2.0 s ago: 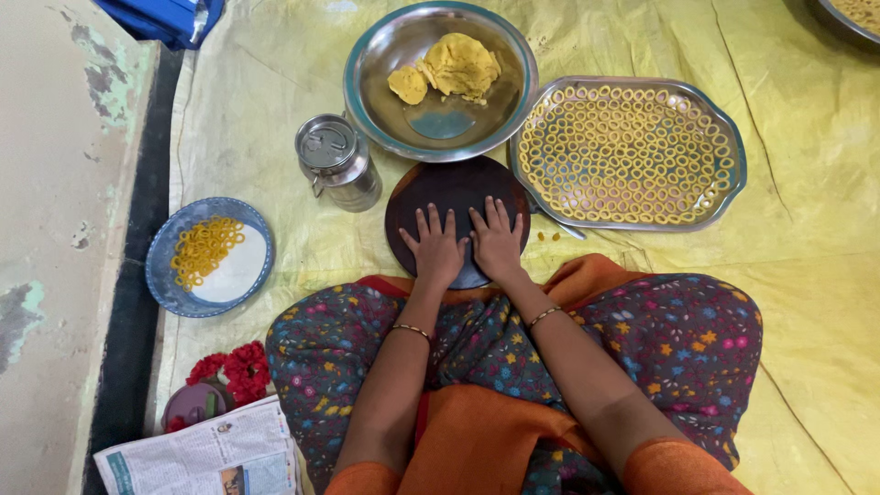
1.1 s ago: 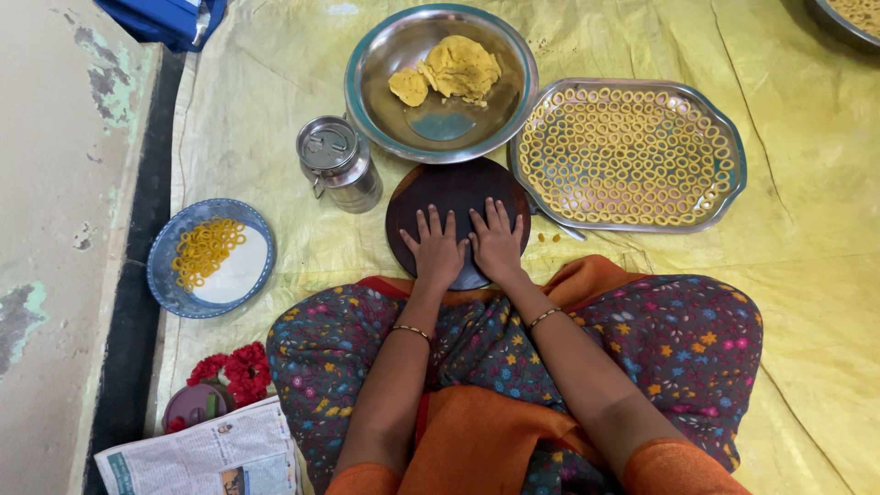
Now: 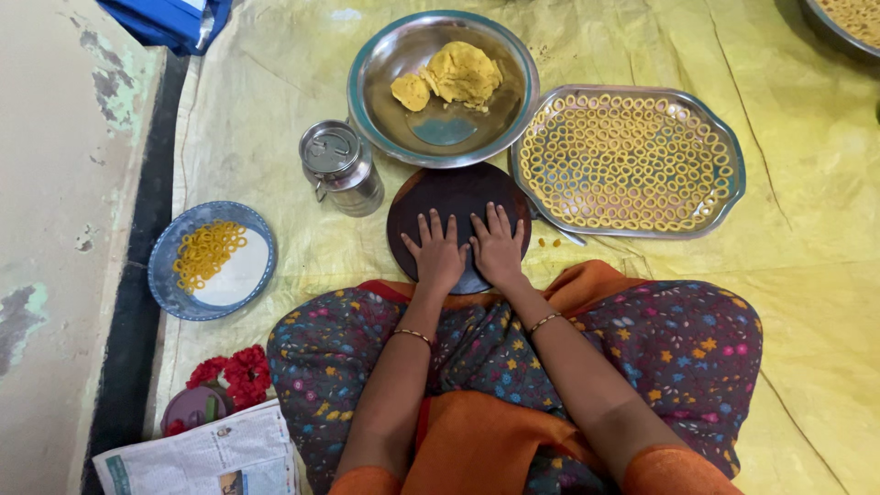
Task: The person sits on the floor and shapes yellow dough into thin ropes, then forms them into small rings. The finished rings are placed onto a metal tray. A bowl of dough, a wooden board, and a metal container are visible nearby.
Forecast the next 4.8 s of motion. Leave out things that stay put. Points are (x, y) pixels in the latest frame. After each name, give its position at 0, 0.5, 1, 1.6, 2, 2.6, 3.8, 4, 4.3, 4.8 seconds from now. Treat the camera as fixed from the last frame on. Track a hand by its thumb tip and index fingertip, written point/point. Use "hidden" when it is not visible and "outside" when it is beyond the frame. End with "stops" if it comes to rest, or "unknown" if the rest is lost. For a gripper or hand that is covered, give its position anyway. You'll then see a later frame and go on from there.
steel can with lid: (341, 169) (341, 169) (341, 169) (339, 172) (328, 167) (312, 168) stops
small yellow dough lump: (410, 92) (410, 92) (410, 92) (410, 92) (410, 92) (410, 92) (410, 107) (424, 121) (442, 139) (442, 139)
left hand: (466, 245)/(451, 217) (466, 242)/(453, 213) (464, 241)/(452, 211) (326, 190)/(306, 189) (317, 185)/(319, 191) (305, 189)/(296, 192) (459, 221)/(453, 191) stops
right hand: (473, 239)/(474, 215) (472, 238)/(473, 216) (472, 236)/(472, 214) (472, 235)/(474, 213) (471, 237)/(474, 216) (426, 185)/(424, 159) (405, 127)/(388, 109) (416, 143)/(408, 133) (433, 100)/(429, 94) (409, 120)/(403, 106)

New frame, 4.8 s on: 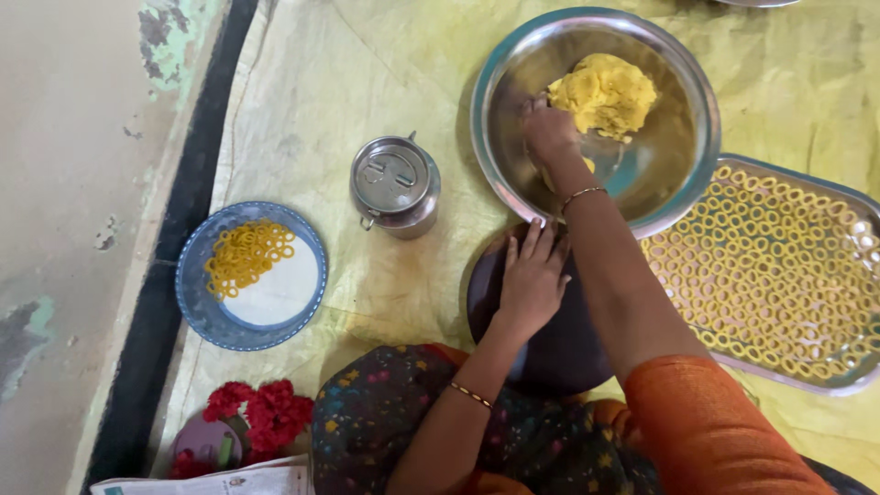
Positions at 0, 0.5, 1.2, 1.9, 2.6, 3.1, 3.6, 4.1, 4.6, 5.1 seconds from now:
thin yellow dough piece: hidden hidden (540, 134) (560, 127) (546, 271) (557, 286) (569, 303) (583, 322) hidden hidden
left hand: (566, 279)/(568, 237) (567, 275)/(565, 236) (542, 244)/(528, 218) (529, 213)/(522, 196) (529, 236)/(564, 223) (516, 279)/(557, 251) (504, 286)/(557, 257) (529, 297)/(589, 277) (514, 310)/(552, 262) (513, 303)/(562, 266)
right hand: (531, 121)/(525, 99) (532, 114)/(528, 99) (545, 136)/(540, 114) (547, 132)/(557, 119) (583, 282)/(581, 266) (527, 337)/(540, 290) (522, 275)/(563, 251) (613, 248)/(606, 204) (517, 282)/(539, 246) (510, 277)/(551, 251)

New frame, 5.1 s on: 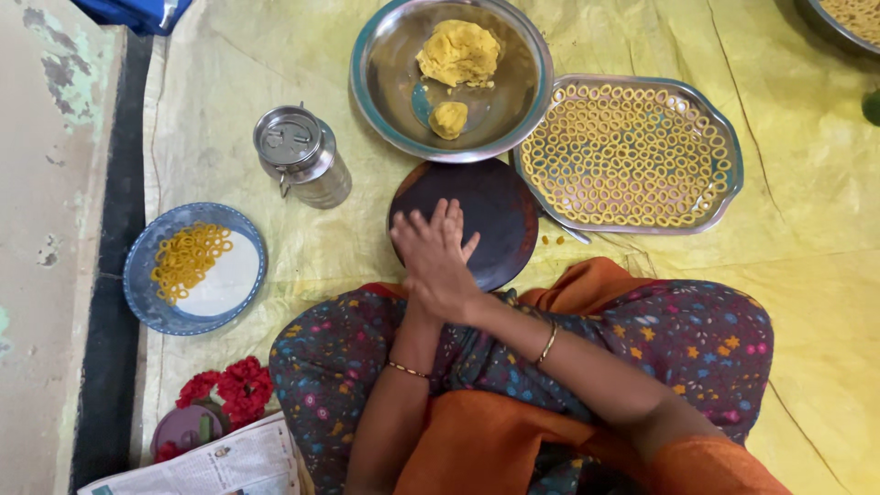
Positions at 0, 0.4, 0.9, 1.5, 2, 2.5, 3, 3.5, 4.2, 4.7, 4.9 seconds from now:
left hand: (404, 231)/(440, 200) (413, 228)/(454, 200) (422, 217)/(435, 188) (400, 211)/(428, 182) (400, 219)/(434, 190) (405, 229)/(438, 197) (447, 226)/(458, 195) (429, 225)/(454, 199) (409, 227)/(448, 201) (396, 231)/(433, 197) (391, 225)/(434, 188)
right hand: (409, 228)/(437, 201) (423, 209)/(456, 182) (471, 184)/(481, 146) (420, 250)/(421, 205) (413, 222)/(431, 192) (406, 215)/(430, 179) (450, 181)/(445, 160) (434, 206)/(442, 174) (418, 223)/(446, 196) (407, 230)/(419, 186) (409, 214)/(424, 176)

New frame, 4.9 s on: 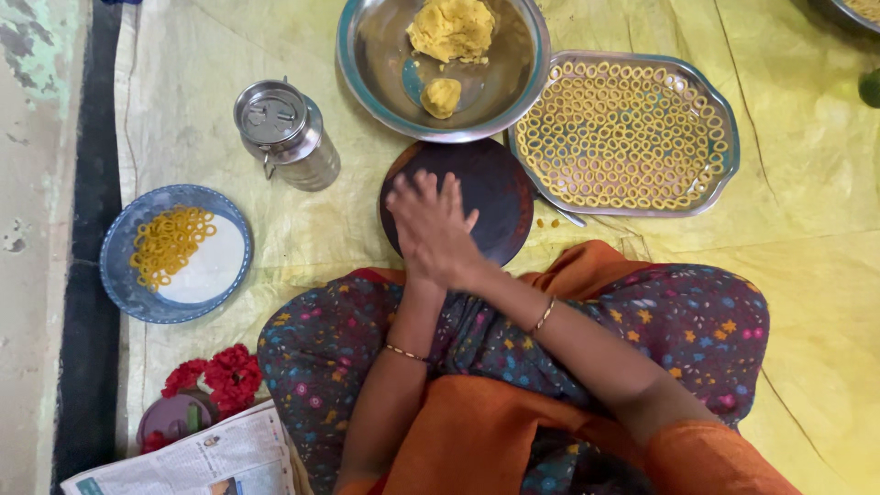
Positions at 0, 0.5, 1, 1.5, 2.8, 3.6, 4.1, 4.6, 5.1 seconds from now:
left hand: (389, 214)/(433, 174) (410, 200)/(427, 175) (391, 202)/(424, 170) (393, 213)/(433, 183) (432, 205)/(461, 191) (396, 209)/(445, 184) (397, 211)/(434, 179) (397, 206)/(455, 176) (396, 209)/(445, 182)
right hand: (405, 201)/(420, 160) (500, 183)/(487, 159) (406, 235)/(395, 191) (406, 212)/(427, 187) (436, 208)/(445, 171) (421, 206)/(422, 159) (414, 203)/(434, 169) (440, 175)/(445, 132) (441, 181)/(449, 136)

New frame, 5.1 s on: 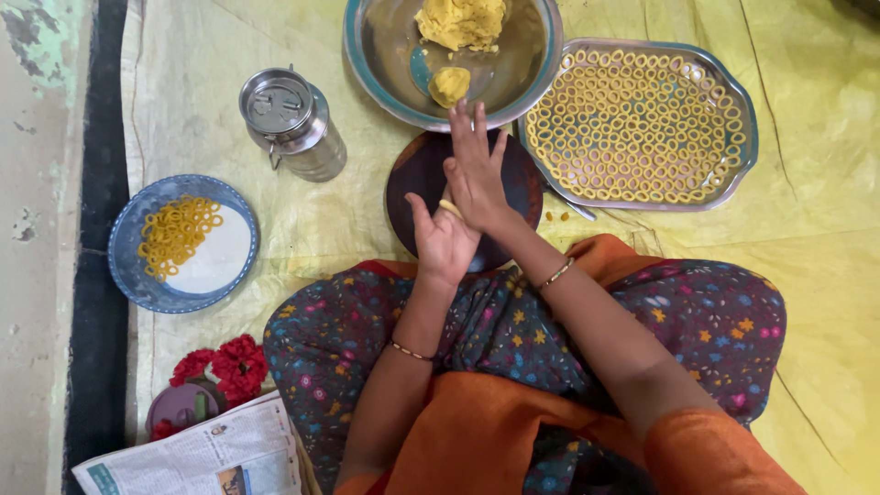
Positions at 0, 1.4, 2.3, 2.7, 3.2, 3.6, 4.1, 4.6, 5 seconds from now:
large steel bowl: (454, 43) (454, 43) (457, 41) (473, 36) stops
thin yellow dough piece: (451, 208) (473, 194) (460, 212) (441, 238) (444, 213) (455, 215) (438, 221) (446, 236) (457, 234)
dark round board with metal handle: (463, 199) (463, 199) (458, 207) (469, 199) (463, 184) (474, 185) stops
left hand: (406, 195)/(456, 168) (477, 213)/(461, 178) (452, 128)/(437, 123) (511, 211)/(479, 173) (492, 198)/(466, 159) (507, 211)/(490, 165) (513, 200)/(490, 157) (523, 256)/(512, 203) (507, 227)/(482, 182)
right hand: (451, 167)/(461, 120) (521, 190)/(521, 180) (550, 206)/(556, 212) (544, 187)/(548, 190) (527, 189)/(533, 188) stops

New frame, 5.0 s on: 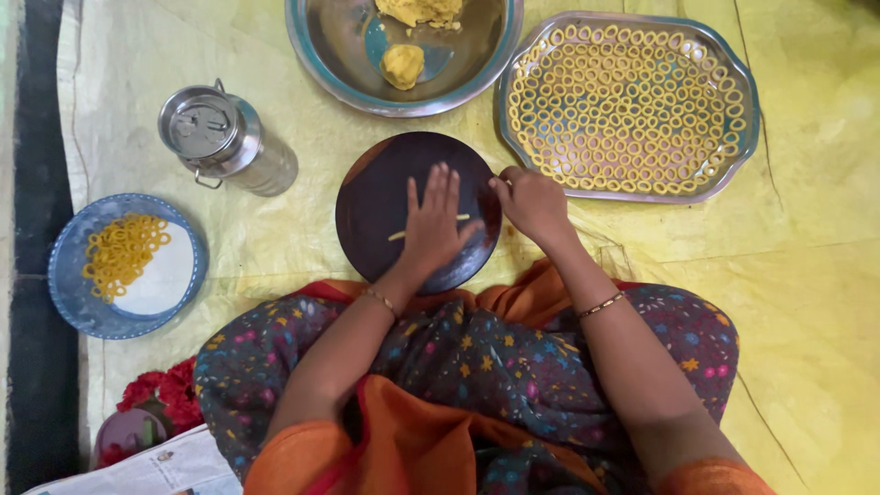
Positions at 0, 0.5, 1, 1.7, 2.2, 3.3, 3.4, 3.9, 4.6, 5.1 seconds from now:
left hand: (480, 223)/(451, 173) (486, 220)/(461, 166) (475, 193)/(451, 145) (471, 223)/(442, 174) (475, 245)/(455, 192) (485, 228)/(459, 176) (480, 186)/(446, 141) (501, 257)/(490, 199) (504, 229)/(495, 171) (497, 182)/(485, 136)
right hand: (493, 181)/(507, 183) (485, 194)/(496, 189) (485, 195)/(499, 193) (478, 200)/(489, 199) (479, 200)/(487, 197) (481, 194)/(491, 190) (483, 190)/(492, 189) (488, 179)/(501, 180) stops

